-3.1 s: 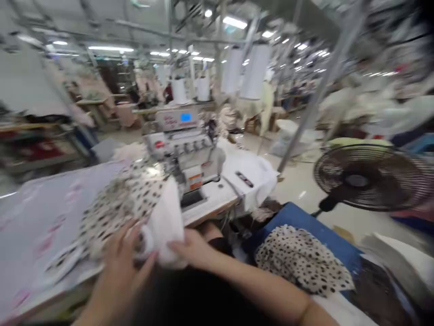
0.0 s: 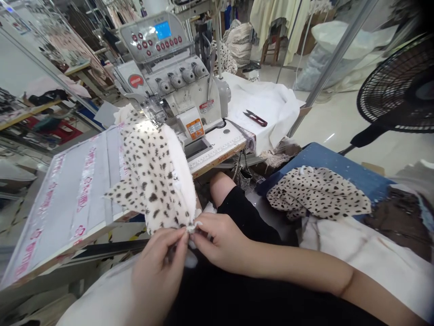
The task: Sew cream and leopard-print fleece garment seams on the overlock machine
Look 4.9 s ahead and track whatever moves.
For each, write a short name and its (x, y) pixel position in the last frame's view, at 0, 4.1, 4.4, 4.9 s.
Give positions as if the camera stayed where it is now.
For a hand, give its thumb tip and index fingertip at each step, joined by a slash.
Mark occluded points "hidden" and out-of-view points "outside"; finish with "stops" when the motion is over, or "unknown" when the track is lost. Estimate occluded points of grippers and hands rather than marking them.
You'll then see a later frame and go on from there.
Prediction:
leopard-print and cream fleece garment: (155, 174) (134, 139) (144, 142) (148, 140)
left hand: (184, 239)/(187, 233) (156, 183)/(156, 152) (152, 141)/(151, 128) (161, 137)/(164, 134)
right hand: (196, 235)/(203, 244) (156, 156)/(175, 161) (171, 135)/(165, 128) (167, 154)/(171, 158)

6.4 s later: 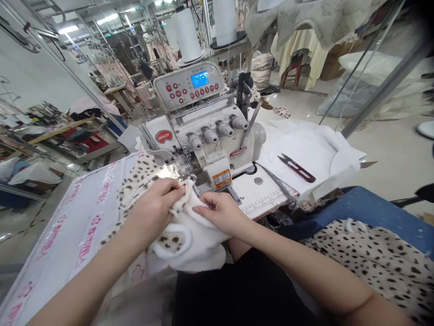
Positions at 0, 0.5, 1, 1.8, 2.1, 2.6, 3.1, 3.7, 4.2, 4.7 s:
leopard-print and cream fleece garment: (164, 213) (165, 213) (162, 212) (160, 205) (161, 203) (162, 207) (155, 208) (163, 205) stops
left hand: (166, 203)/(185, 192) (172, 205)/(185, 194) (173, 202)/(186, 191) (187, 216)/(190, 208) (188, 210)/(191, 206) (169, 227)/(151, 218) (162, 253)/(169, 241) (177, 230)/(173, 215) (185, 231)/(189, 217) (186, 209)/(190, 201)
right hand: (195, 210)/(206, 213) (195, 216)/(205, 218) (192, 206)/(207, 211) (192, 228)/(194, 237) (193, 221)/(197, 231) (193, 223)/(200, 229) (168, 242)/(157, 247) (188, 236)/(185, 242) (192, 240)/(189, 248) (192, 217)/(195, 228)

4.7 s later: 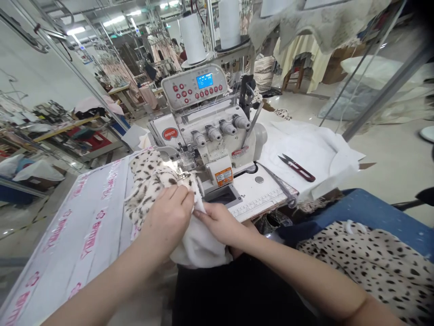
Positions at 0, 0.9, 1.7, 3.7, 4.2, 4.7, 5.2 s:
leopard-print and cream fleece garment: (168, 201) (170, 198) (172, 206) hidden hidden (168, 199) (162, 213)
left hand: (190, 203)/(194, 196) (182, 216)/(187, 201) (182, 196)/(190, 189) unknown
right hand: (195, 212)/(197, 222) (193, 222)/(195, 233) (193, 210)/(200, 220) unknown

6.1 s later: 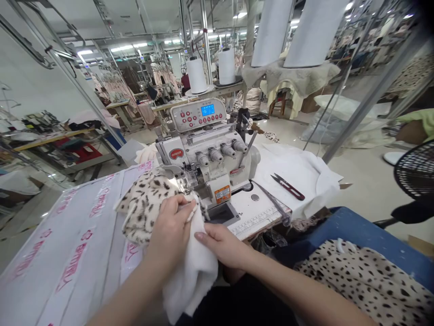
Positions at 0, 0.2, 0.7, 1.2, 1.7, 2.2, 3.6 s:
leopard-print and cream fleece garment: (165, 226) (164, 227) (164, 225) (165, 222) (164, 223) (167, 224) (174, 269)
left hand: (188, 214)/(197, 203) (189, 214)/(195, 204) (193, 206)/(194, 208) (194, 214)/(194, 215) (192, 204)/(192, 206) (135, 280)/(142, 266) outside
right hand: (196, 235)/(202, 245) (197, 233)/(205, 242) (197, 227)/(204, 236) (196, 235)/(207, 244) (194, 221)/(201, 231) (202, 270)/(204, 273) outside

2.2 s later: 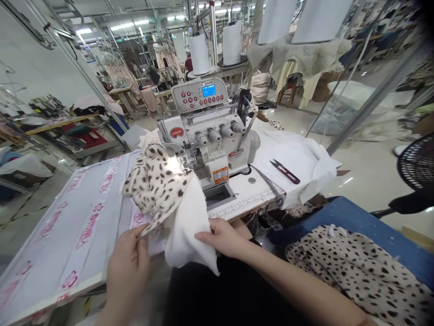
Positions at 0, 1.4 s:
leopard-print and cream fleece garment: (168, 197) (173, 229)
left hand: (141, 238)/(147, 229) (216, 313)/(230, 312)
right hand: (198, 236)/(200, 239) (234, 308)/outside

